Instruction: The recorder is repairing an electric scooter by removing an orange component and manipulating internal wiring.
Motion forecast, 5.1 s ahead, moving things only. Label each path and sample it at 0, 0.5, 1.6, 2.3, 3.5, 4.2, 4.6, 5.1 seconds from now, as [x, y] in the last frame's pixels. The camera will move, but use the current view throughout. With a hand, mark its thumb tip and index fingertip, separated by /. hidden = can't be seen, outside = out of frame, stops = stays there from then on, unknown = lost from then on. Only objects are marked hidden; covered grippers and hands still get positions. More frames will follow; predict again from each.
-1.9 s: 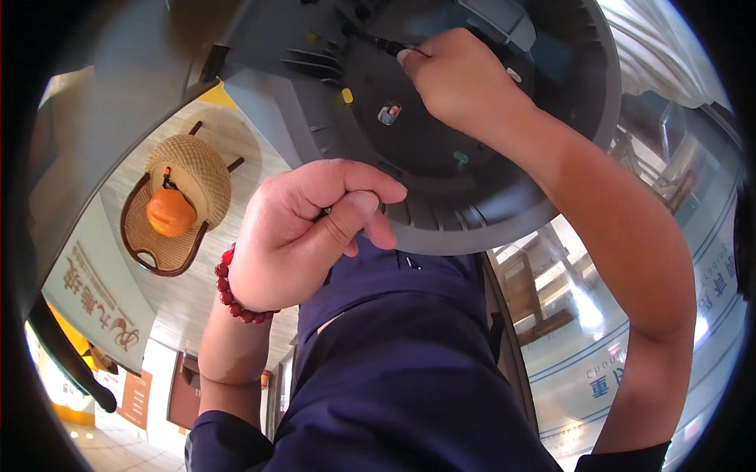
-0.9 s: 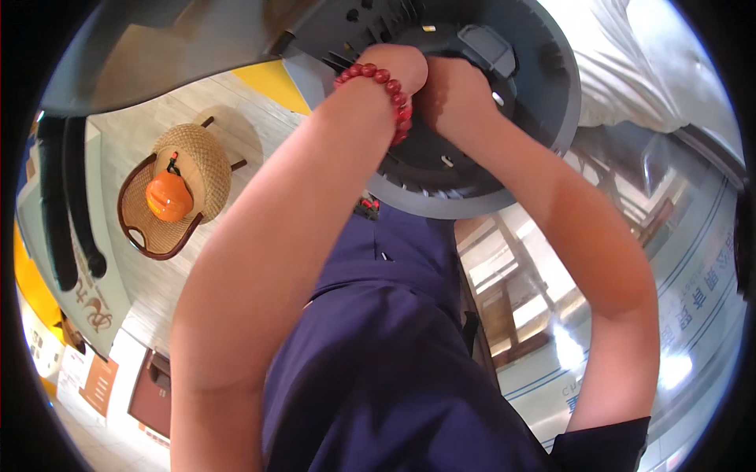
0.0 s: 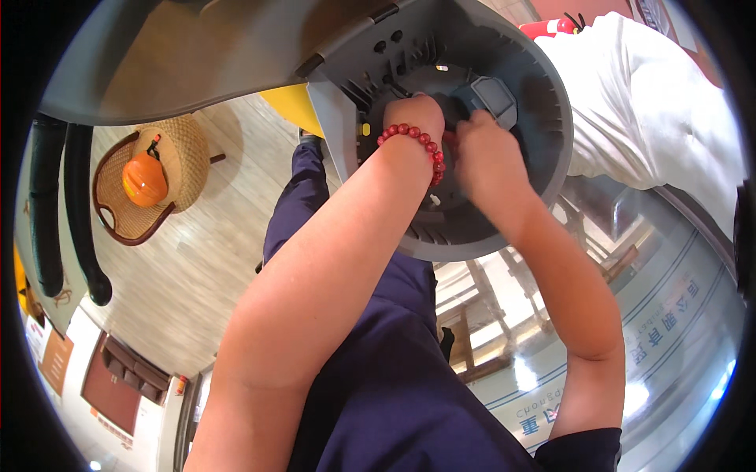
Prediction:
black socket wrench: [450, 111] [450, 111] [451, 121] [451, 134] [456, 119] [442, 90] [439, 89] [446, 100]
left hand: [426, 105]/[428, 120] [427, 107]/[430, 120] [420, 87]/[424, 107] [420, 95]/[426, 112] [420, 113]/[418, 116] [396, 192]/[422, 187] [395, 193]/[423, 184] [397, 196]/[420, 178]
right hand: [453, 141]/[467, 141] [443, 142]/[450, 142] [453, 140]/[467, 114] [459, 125]/[444, 123] [459, 129]/[460, 119] [466, 109]/[456, 105] [462, 106]/[452, 103] [461, 104]/[445, 113]

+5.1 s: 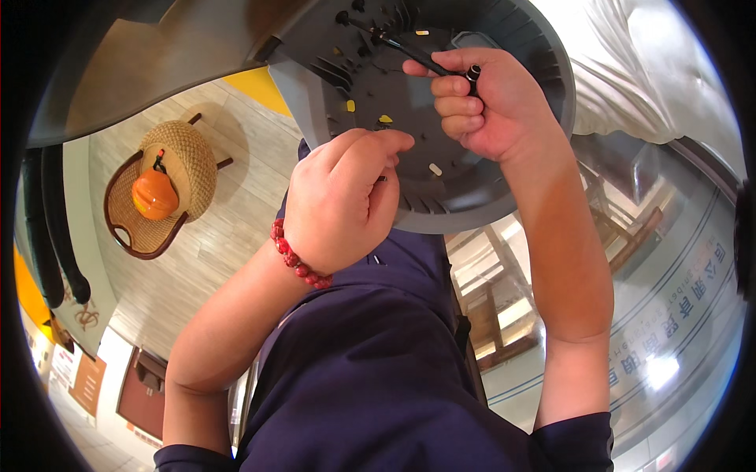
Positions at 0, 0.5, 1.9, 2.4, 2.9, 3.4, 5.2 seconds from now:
black socket wrench: [422, 58] [417, 50] [428, 33] [430, 29] [418, 28] [431, 27] [421, 57]
small dark metal bolt: [382, 179] [378, 180] [370, 177] [372, 176] [371, 173] [364, 170] hidden
left hand: [380, 167]/[402, 144] [378, 164]/[402, 143] [371, 152]/[396, 140] stops
right hand: [440, 59]/[424, 72] [433, 61]/[428, 56] [446, 47]/[438, 44] [450, 32]/[432, 47] [448, 30]/[439, 28] [456, 39]/[449, 28] [430, 68]/[428, 74]

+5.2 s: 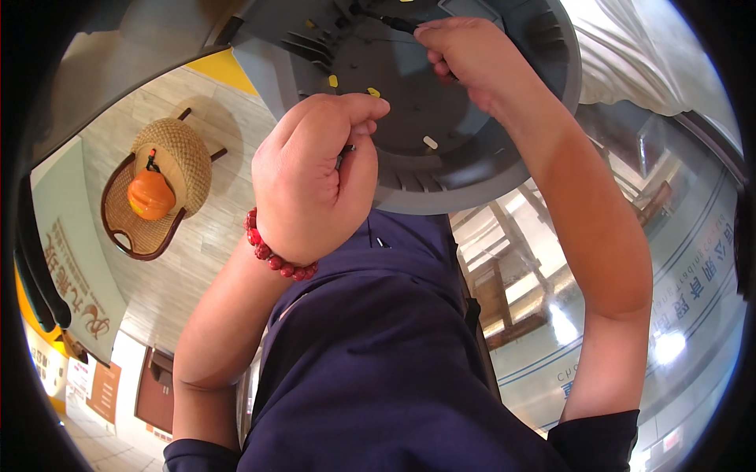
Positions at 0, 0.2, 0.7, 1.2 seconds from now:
black socket wrench: [405, 25] [404, 24] [395, 19] [387, 18]
right hand: [416, 34]/[414, 42] [416, 30]/[418, 32] [425, 40]/[432, 37] [418, 41]/[420, 39]

